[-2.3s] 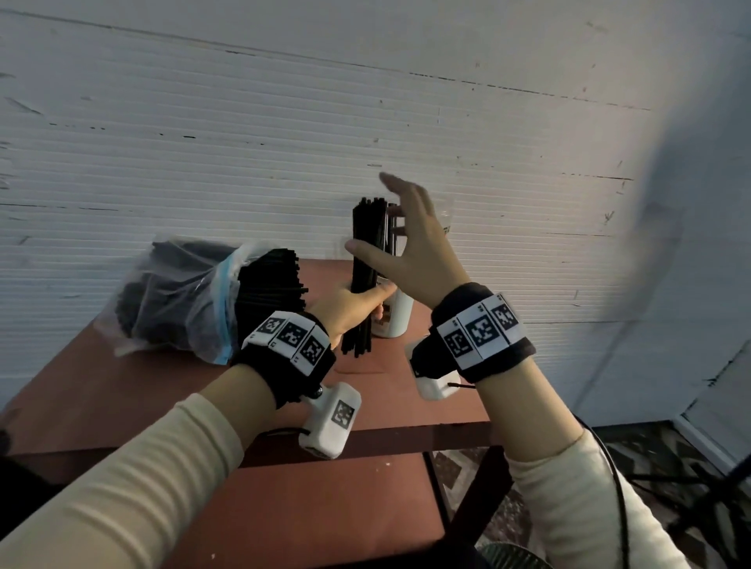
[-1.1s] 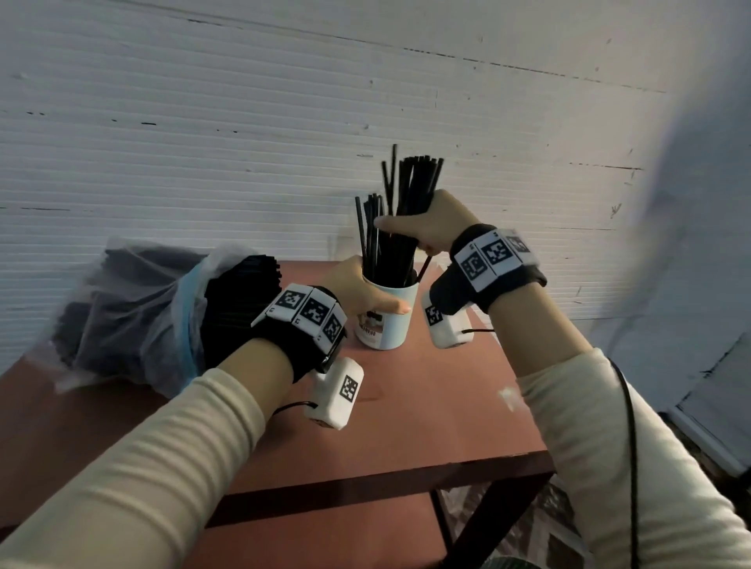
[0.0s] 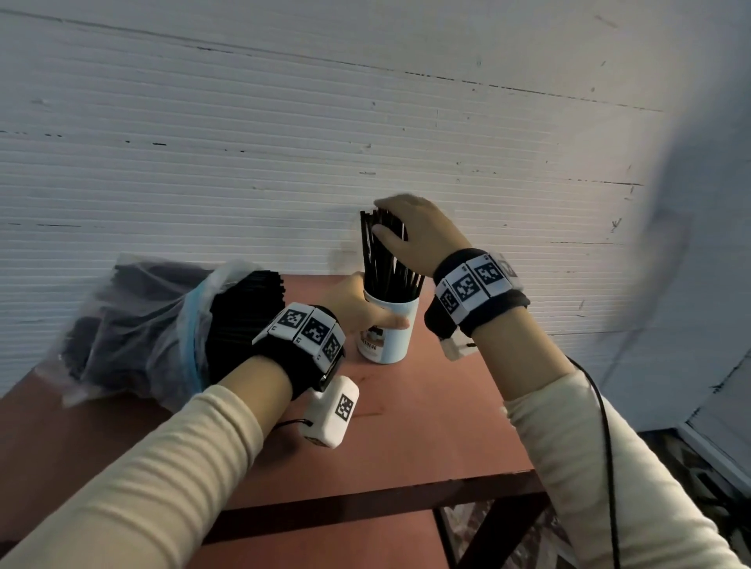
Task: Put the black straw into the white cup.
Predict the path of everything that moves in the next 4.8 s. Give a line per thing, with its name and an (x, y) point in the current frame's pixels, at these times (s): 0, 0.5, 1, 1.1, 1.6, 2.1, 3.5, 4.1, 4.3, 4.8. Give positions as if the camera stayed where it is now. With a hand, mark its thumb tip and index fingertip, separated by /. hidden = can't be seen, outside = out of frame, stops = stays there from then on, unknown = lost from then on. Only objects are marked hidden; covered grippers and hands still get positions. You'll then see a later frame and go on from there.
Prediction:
bundle of black straws: hidden hidden hidden hidden hidden (239, 293) (374, 317) (370, 306) (395, 321) (445, 204)
left hand: (410, 320)/(379, 285) (364, 309)/(348, 266) (226, 302)/(225, 275) (215, 306)/(226, 281) (194, 270)/(217, 252) (199, 269)/(222, 256) (414, 342)/(399, 335) (403, 336)/(393, 349) (420, 367)/(411, 368) (428, 308)/(364, 242)
right hand: (376, 221)/(374, 193) (388, 214)/(390, 184) (225, 342)/(227, 309) (216, 352)/(219, 314) (223, 313)/(201, 298) (226, 293)/(214, 274) (364, 274)/(342, 251) (364, 279)/(401, 212) (356, 327)/(363, 310) (426, 184)/(444, 200)

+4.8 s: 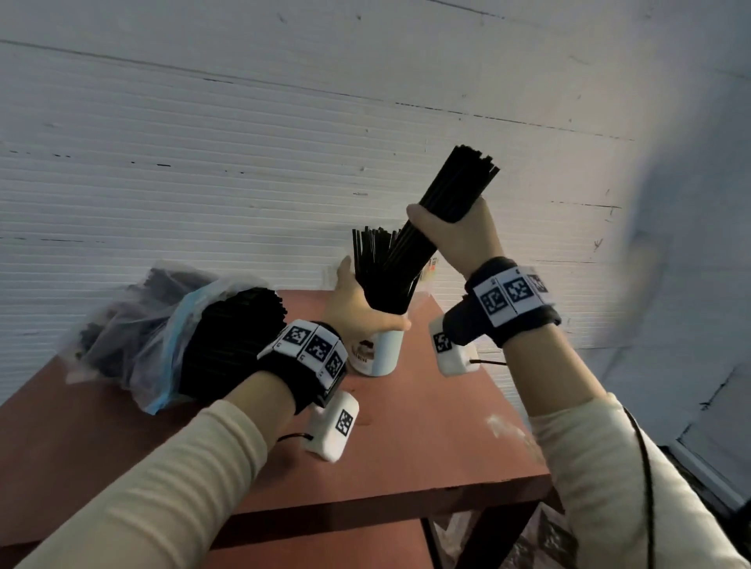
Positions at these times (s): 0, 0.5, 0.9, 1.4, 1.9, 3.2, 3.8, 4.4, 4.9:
bundle of black straws: (429, 225) (399, 258) (387, 273) hidden hidden hidden hidden hidden hidden
bundle of black straws: hidden hidden hidden hidden hidden hidden (222, 329) (232, 312) (243, 308)
left hand: (415, 322)/(355, 259) (411, 333)/(389, 296) (409, 334)/(379, 292) (406, 333)/(374, 293) (416, 334)/(375, 290) (188, 306)/(200, 295) (195, 305)/(203, 293) (203, 302)/(215, 290) (200, 306)/(213, 291)
right hand: (412, 207)/(428, 222) (375, 248)/(399, 234) (375, 246)/(382, 218) (379, 238)/(384, 205) (380, 227)/(372, 199) (213, 350)/(172, 326) (221, 339)/(186, 334) (220, 327)/(205, 294) (240, 312)/(228, 300)

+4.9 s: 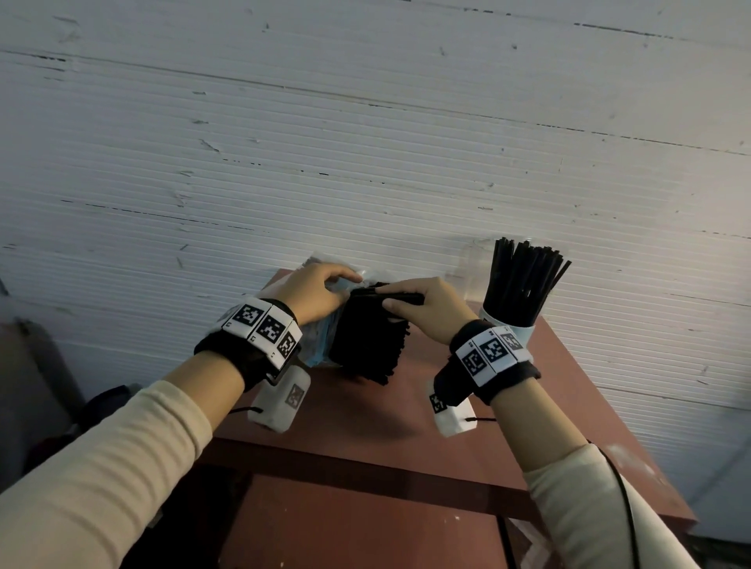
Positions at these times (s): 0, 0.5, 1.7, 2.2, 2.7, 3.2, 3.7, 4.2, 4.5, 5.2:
white printed cup: (510, 332) (510, 332) (510, 332) (510, 332) (508, 349) stops
bundle of black straws: (390, 298) (431, 313) (493, 333) (515, 329) (592, 247) (550, 260) (531, 282) hidden hidden hidden
left hand: (353, 292)/(364, 280) (422, 336)/(422, 308) (520, 348)/(510, 357) (545, 359)/(521, 373) (540, 340)/(477, 269) (531, 348)/(517, 314) (542, 347)/(503, 303) (540, 349)/(500, 307) (535, 365)/(479, 297) (350, 315)/(367, 295)
right hand: (387, 301)/(377, 289) (444, 312)/(430, 297) (479, 287)/(480, 261) (500, 308)/(510, 269) (579, 227)/(582, 237) (524, 252)/(551, 261) (524, 256)/(525, 232) (527, 252)/(536, 216) (534, 244)/(548, 208) (347, 329)/(348, 311)

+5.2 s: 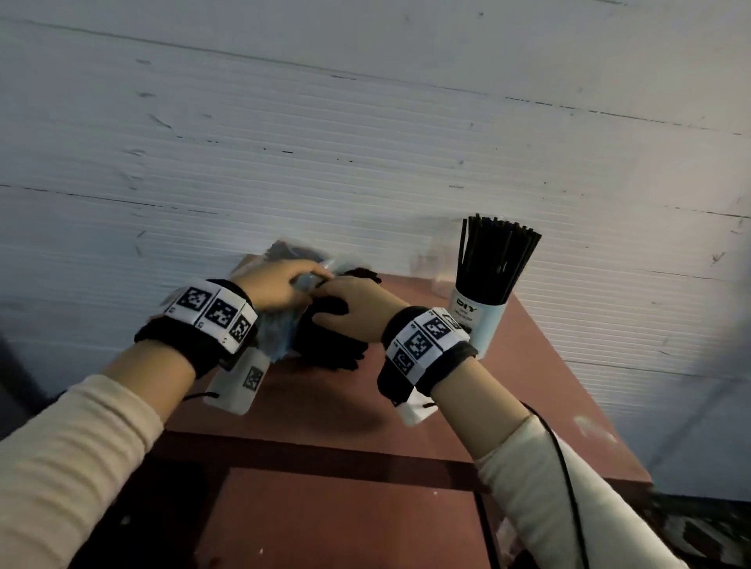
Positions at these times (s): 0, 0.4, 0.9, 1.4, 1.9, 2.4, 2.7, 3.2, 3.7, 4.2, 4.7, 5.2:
bundle of black straws: hidden hidden hidden (332, 281) (357, 279) (448, 252) (463, 280) (441, 310) (442, 305) (455, 294) (551, 233) (540, 217)
left hand: (316, 299)/(334, 278) (296, 265)/(323, 254) (282, 268)/(322, 252) (309, 276)/(332, 255) (329, 283)/(349, 260) (453, 282)/(428, 281) (506, 296)/(483, 306) (471, 330)/(460, 330) (462, 321)/(446, 343) (483, 318)/(470, 325) (520, 311)/(466, 248) (499, 323)/(489, 292)
right hand: (313, 314)/(315, 295) (312, 306)/(294, 280) (321, 295)/(303, 289) (334, 300)/(311, 286) (382, 305)/(353, 292) (475, 236)/(464, 199) (478, 196)/(490, 149) (443, 258)/(438, 225) (443, 259)/(441, 226) (438, 275)/(478, 215) (533, 210)/(546, 229) (519, 203)/(541, 224)

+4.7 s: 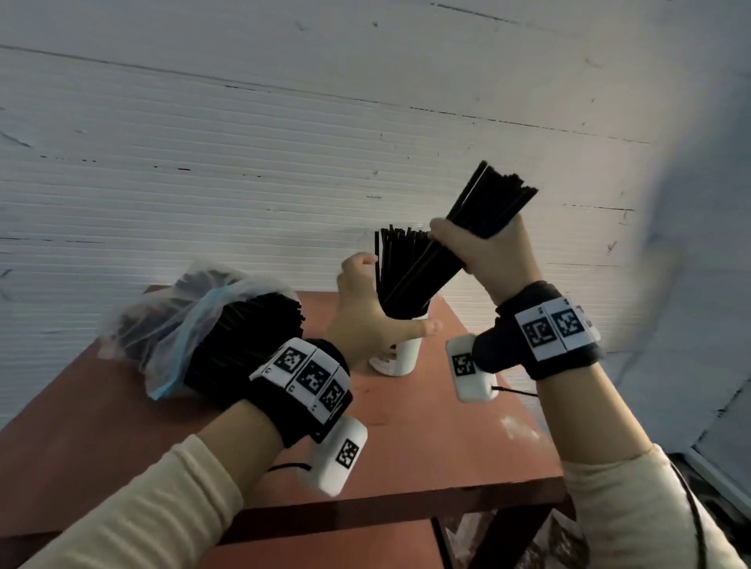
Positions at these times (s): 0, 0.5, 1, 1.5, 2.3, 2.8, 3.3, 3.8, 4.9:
white printed cup: (398, 347) (399, 341) (398, 340) (398, 340) (387, 344) (378, 351) stops
bundle of black straws: (453, 243) (445, 226) (419, 244) hidden hidden hidden hidden hidden hidden
left hand: (435, 324)/(378, 262) (421, 335)/(411, 303) (426, 336)/(402, 284) (430, 334)/(397, 293) (406, 341)/(404, 304) (288, 289)/(312, 275) (189, 325)/(220, 302) (170, 305)/(207, 276) (246, 345)/(264, 298)
right hand: (432, 221)/(448, 239) (424, 213)/(447, 233) (390, 244)/(427, 203) (411, 245)/(419, 200) (396, 252)/(392, 207) (330, 258)/(327, 219) (213, 334)/(214, 328) (216, 323)/(194, 319) (269, 341)/(245, 325)

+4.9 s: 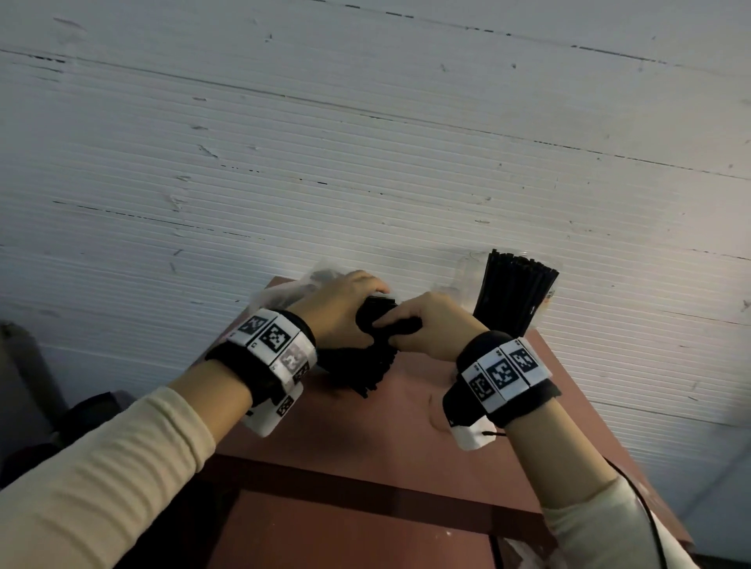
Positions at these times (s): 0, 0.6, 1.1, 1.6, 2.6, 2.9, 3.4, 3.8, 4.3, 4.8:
bundle of black straws: (385, 317) (458, 255) (452, 348) (450, 346) (572, 271) (562, 261) (548, 278) (538, 279) (520, 281) (519, 288)
left hand: (370, 340)/(388, 301) (457, 276)/(424, 292) (492, 346)/(483, 359) (486, 362)/(470, 389) (520, 362)/(475, 286) (512, 359)/(514, 317) (525, 371)/(517, 329) (513, 370)/(513, 319) (507, 371)/(486, 317) (489, 364)/(476, 319)
right hand: (391, 340)/(372, 322) (479, 244)/(485, 193) (458, 294)/(442, 277) (455, 300)/(446, 274) (560, 251)/(563, 258) (547, 245)/(551, 249) (525, 270)/(533, 274) (514, 284)/(514, 267) (538, 264)/(543, 227) (546, 265)/(547, 226)

